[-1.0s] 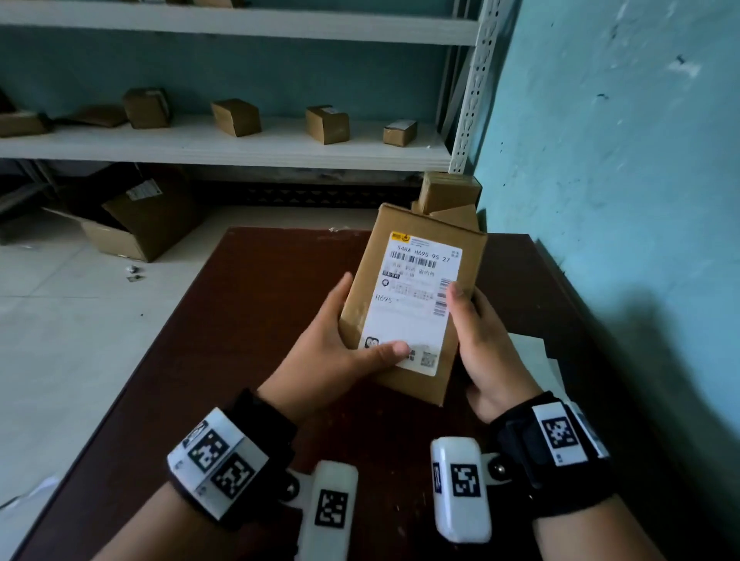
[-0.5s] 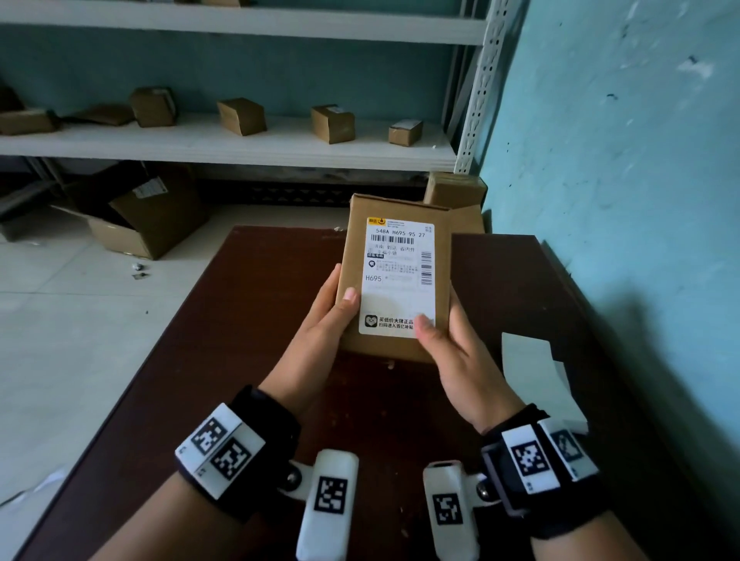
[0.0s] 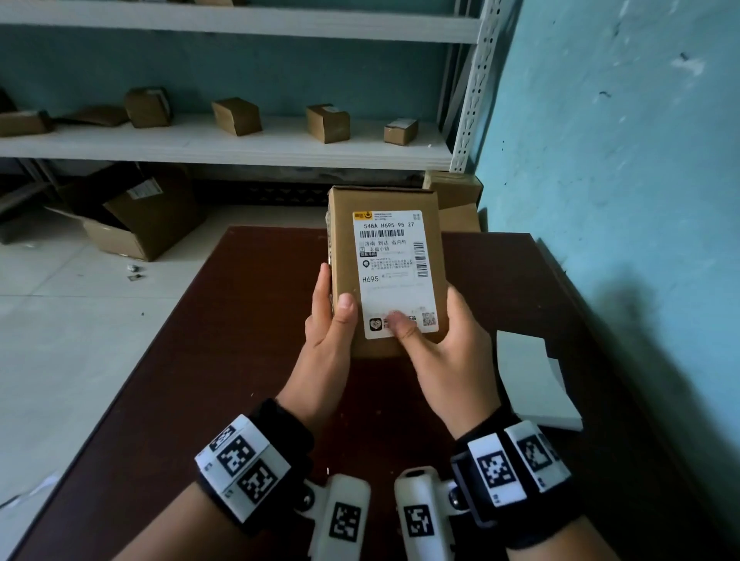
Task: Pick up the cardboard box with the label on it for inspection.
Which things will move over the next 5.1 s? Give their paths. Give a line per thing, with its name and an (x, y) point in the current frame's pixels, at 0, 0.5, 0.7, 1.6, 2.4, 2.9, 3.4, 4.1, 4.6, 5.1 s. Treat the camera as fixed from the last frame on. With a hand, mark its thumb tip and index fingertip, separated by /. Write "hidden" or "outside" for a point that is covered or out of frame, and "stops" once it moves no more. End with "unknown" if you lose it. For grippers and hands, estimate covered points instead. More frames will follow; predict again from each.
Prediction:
cardboard box with white shipping label: (387, 270) (387, 269) (382, 264) (419, 283) (438, 310) (439, 306) (433, 302) (427, 299) (415, 288) (401, 277)
left hand: (349, 293)/(327, 258) (350, 298)/(326, 262) (342, 294)/(321, 258) (415, 355)/(355, 271) (427, 384)/(379, 286) (430, 389)/(385, 293) (425, 374)/(375, 286) (403, 349)/(364, 280) (407, 364)/(353, 267) (388, 336)/(331, 256)
right hand: (396, 313)/(416, 280) (394, 311)/(423, 273) (436, 298)/(431, 272) (410, 301)/(453, 272) (473, 273)/(490, 270) (465, 269)/(487, 262) (441, 281)/(475, 259) (459, 280)/(486, 246) (443, 281)/(463, 253) (422, 297)/(435, 277)

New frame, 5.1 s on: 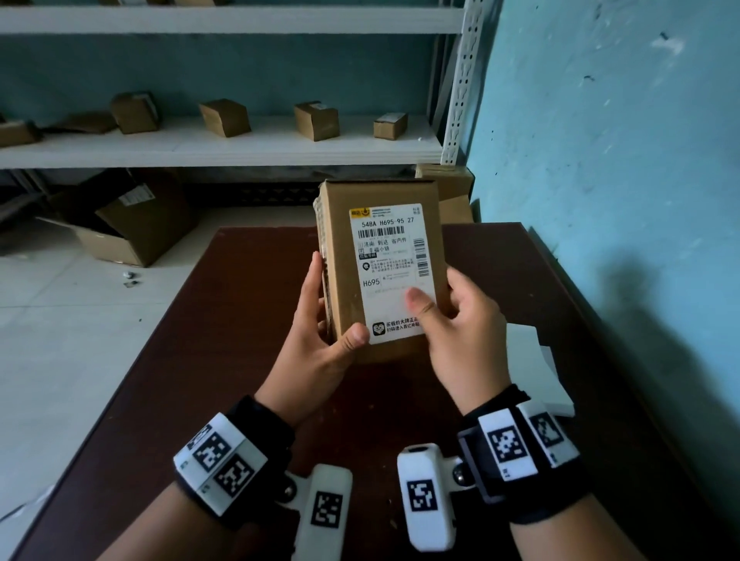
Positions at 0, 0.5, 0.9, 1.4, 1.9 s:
cardboard box with white shipping label: (384, 270) (376, 265) (375, 266) (388, 332) (385, 345)
left hand: (370, 329)/(315, 252) (352, 306)/(301, 257) (358, 300)/(312, 256) (361, 317)/(368, 327) (369, 335)/(350, 331)
right hand: (405, 289)/(420, 268) (411, 295)/(422, 262) (395, 299)/(415, 264) (418, 312)/(429, 321) (411, 332)/(416, 338)

